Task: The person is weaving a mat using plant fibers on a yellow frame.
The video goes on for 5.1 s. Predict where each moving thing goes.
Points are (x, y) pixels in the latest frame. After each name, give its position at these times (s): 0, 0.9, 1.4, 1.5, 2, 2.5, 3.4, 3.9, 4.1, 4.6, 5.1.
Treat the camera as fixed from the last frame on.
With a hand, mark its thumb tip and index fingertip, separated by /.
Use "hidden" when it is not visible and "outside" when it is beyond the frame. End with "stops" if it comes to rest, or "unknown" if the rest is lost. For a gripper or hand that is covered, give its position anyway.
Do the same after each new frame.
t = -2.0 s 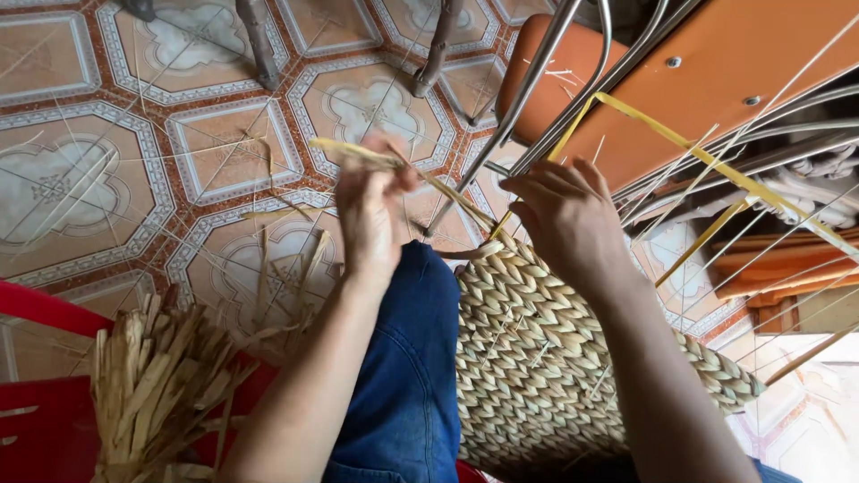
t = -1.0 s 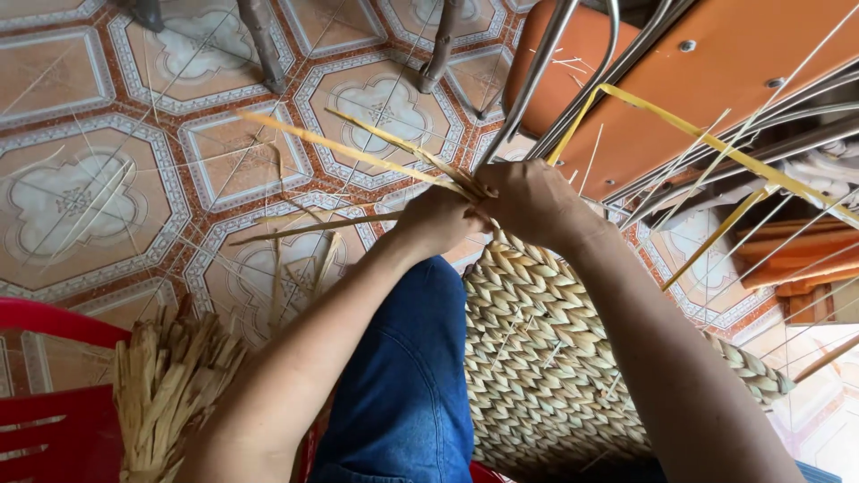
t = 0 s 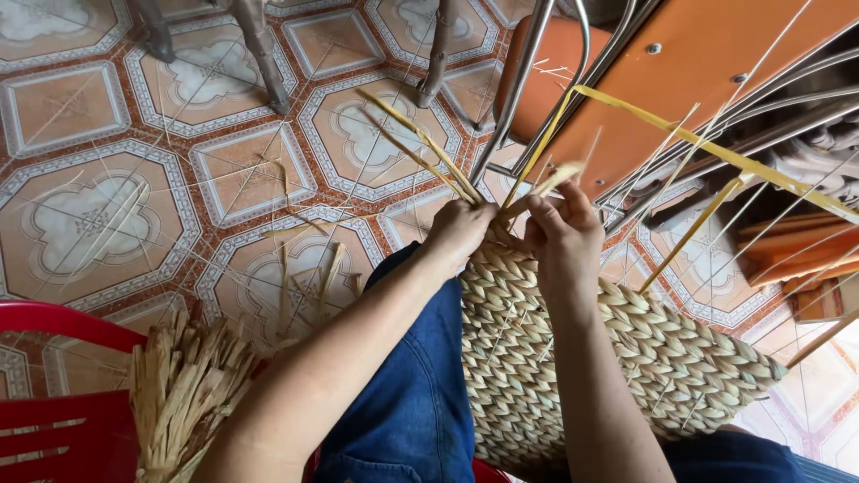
woven mat on yellow frame: (591, 322) (603, 331) (601, 333) (603, 330) (607, 329) (601, 335) (603, 330) (594, 334) (601, 332) (592, 336) (598, 341)
left hand: (495, 207)/(497, 220) (504, 236)/(511, 217) (501, 222)/(525, 217) (500, 224)/(525, 220) (523, 221)/(523, 225) (528, 227)/(536, 222) (535, 222)/(537, 218) (550, 230)/(554, 235) (542, 202)/(535, 198) (545, 217)/(539, 200) (535, 235)/(537, 227)
right hand: (535, 201)/(548, 173) (577, 387)/(578, 378) (559, 286)/(552, 269) (548, 259)/(537, 237) (530, 271)/(532, 260) (547, 261)/(560, 256) (573, 239)/(573, 237) (599, 277)/(612, 281) (595, 272)/(618, 269) (550, 267)/(558, 259) (577, 267)/(573, 247)

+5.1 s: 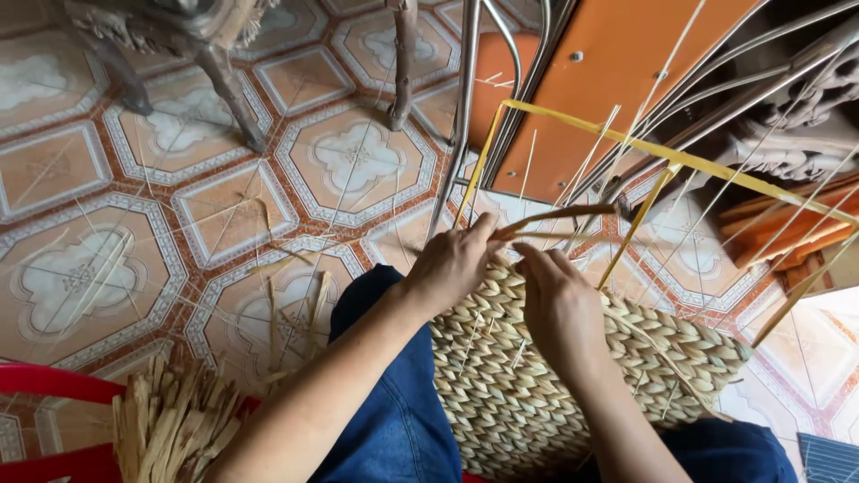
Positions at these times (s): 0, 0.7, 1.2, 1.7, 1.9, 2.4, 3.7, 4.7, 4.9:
left hand: (488, 240)/(489, 232) (506, 259)/(517, 249) (505, 240)/(494, 223) (519, 260)/(511, 254) (506, 251)/(501, 242) (510, 250)/(510, 251) (522, 260)/(511, 260) (531, 249)/(533, 254) (511, 234)/(509, 229)
right hand: (523, 267)/(518, 247) (535, 282)/(553, 257) (524, 296)/(545, 281) (559, 257)/(560, 248) (540, 259)/(537, 249) (575, 276)/(573, 248) (549, 278)/(544, 267) (561, 292)/(571, 289) (572, 296)/(577, 287)

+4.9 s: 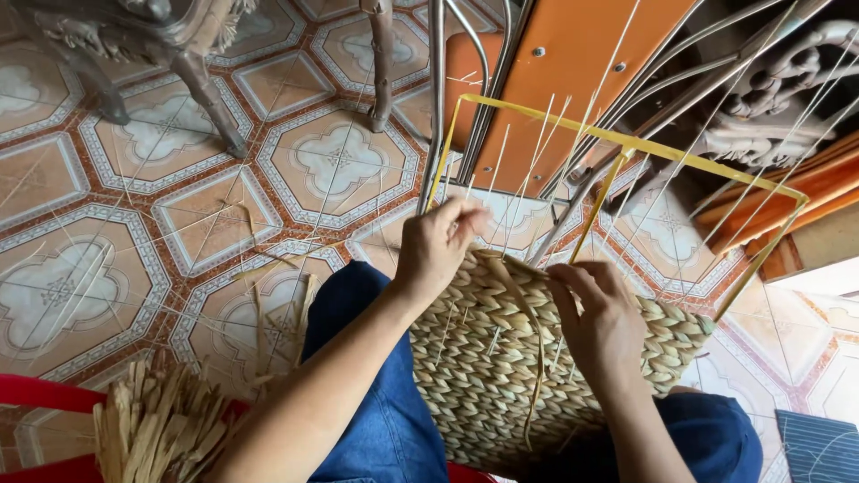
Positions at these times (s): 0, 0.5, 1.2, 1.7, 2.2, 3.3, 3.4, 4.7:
thin pale stick: hidden hidden hidden hidden hidden (783, 146) (783, 146) outside
left hand: (491, 223)/(488, 218) (517, 258)/(517, 240) (513, 244)/(516, 243) (530, 252)/(531, 256) (531, 242)/(526, 239) (525, 262)/(539, 261) (530, 265)/(544, 261) (525, 270)/(526, 267)
right hand: (552, 281)/(556, 272) (561, 294)/(559, 282) (590, 257)/(571, 256) (577, 291)/(589, 290) (541, 296)/(559, 288) (554, 271)/(565, 257) (547, 276)/(560, 264) (808, 138)/(799, 134)

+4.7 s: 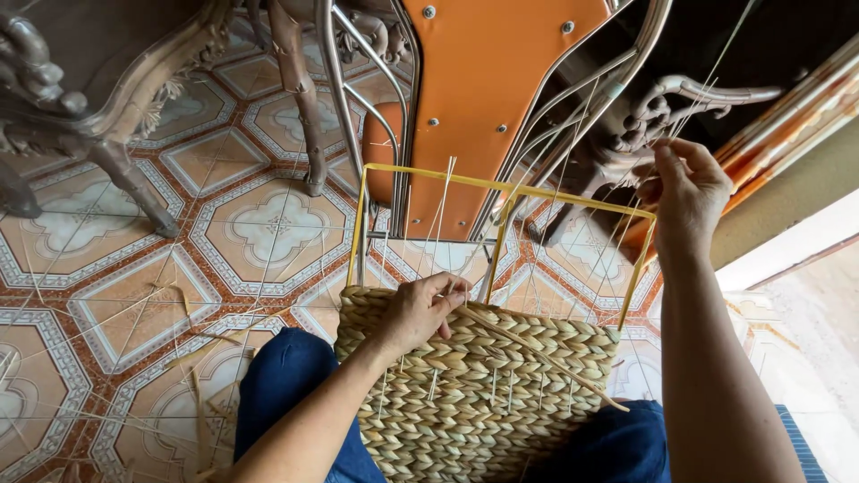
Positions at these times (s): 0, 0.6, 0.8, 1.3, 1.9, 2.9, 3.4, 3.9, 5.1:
woven mat on yellow frame: (476, 346) (471, 334) (480, 335) (463, 307) (470, 306) (459, 340) (459, 340) (459, 340) (473, 323)
dried plant fiber strand: hidden hidden hidden hidden hidden (382, 420) (384, 441) outside hidden
left hand: (463, 296)/(465, 293) (452, 271)/(454, 243) (362, 265)/(366, 238) outside/(146, 482) outside (305, 421)/(319, 404) outside (254, 404)/(263, 390) (464, 272)/(459, 273)
right hand: (662, 146)/(656, 144) (496, 294)/(500, 283) (501, 288)/(506, 285) (518, 290)/(506, 270) (531, 297)/(518, 275) (468, 364)/(458, 354) (484, 357)/(480, 351) (408, 394)/(398, 379) (650, 316)/(648, 305)

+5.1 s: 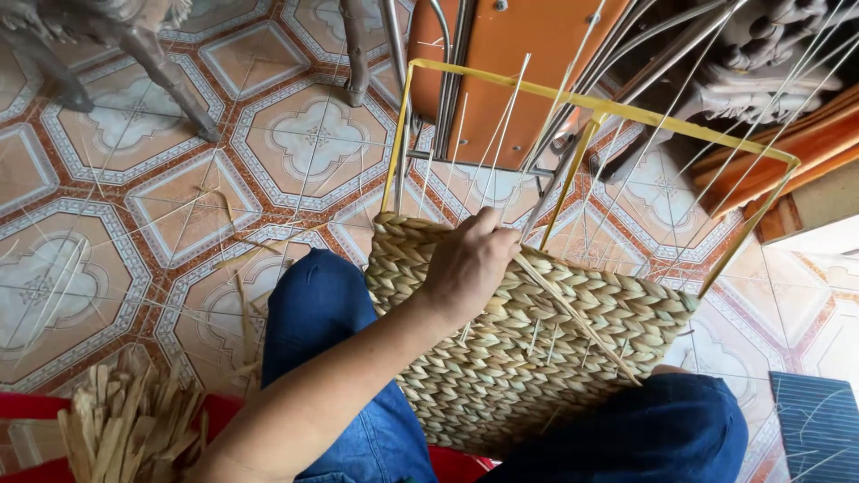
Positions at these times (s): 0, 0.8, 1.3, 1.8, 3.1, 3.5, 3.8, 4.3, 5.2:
dried plant fiber strand: hidden (696, 338) (706, 383) (683, 362) (691, 423) (695, 291) (687, 250) (675, 292) (684, 349)
dried plant fiber strand: hidden (676, 360) (699, 402) (668, 375) (697, 437) (693, 308) (678, 264) (660, 300) (682, 363)
left hand: (517, 245)/(510, 244) (509, 260)/(509, 249) (529, 262)/(528, 254) (520, 263)/(514, 255) (515, 264)/(552, 248) (540, 246)/(546, 243) (548, 267)/(551, 249) (542, 248)/(552, 246) (570, 280)/(561, 279)
right hand: (748, 338)/(748, 324) (520, 262)/(532, 248) (563, 286)/(568, 280) (534, 245)/(534, 228) (569, 315)/(586, 292) (583, 280)/(582, 264) (580, 246)/(579, 223) (610, 279)/(601, 264) (573, 287)/(579, 281)

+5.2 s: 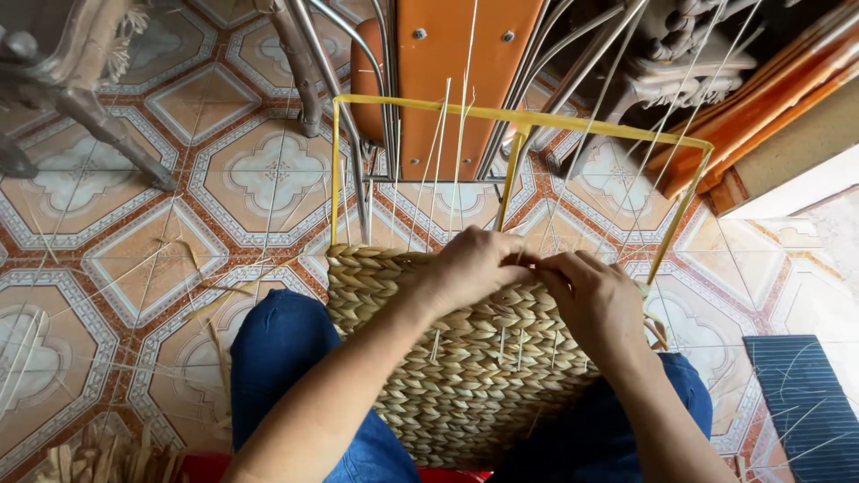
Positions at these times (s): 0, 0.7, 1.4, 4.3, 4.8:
left hand: (539, 270)/(531, 270) (530, 250)/(529, 251) (521, 255)/(530, 261) outside/(218, 482) outside
right hand: (541, 276)/(547, 270) (584, 252)/(574, 253) (547, 270)/(550, 259) unknown

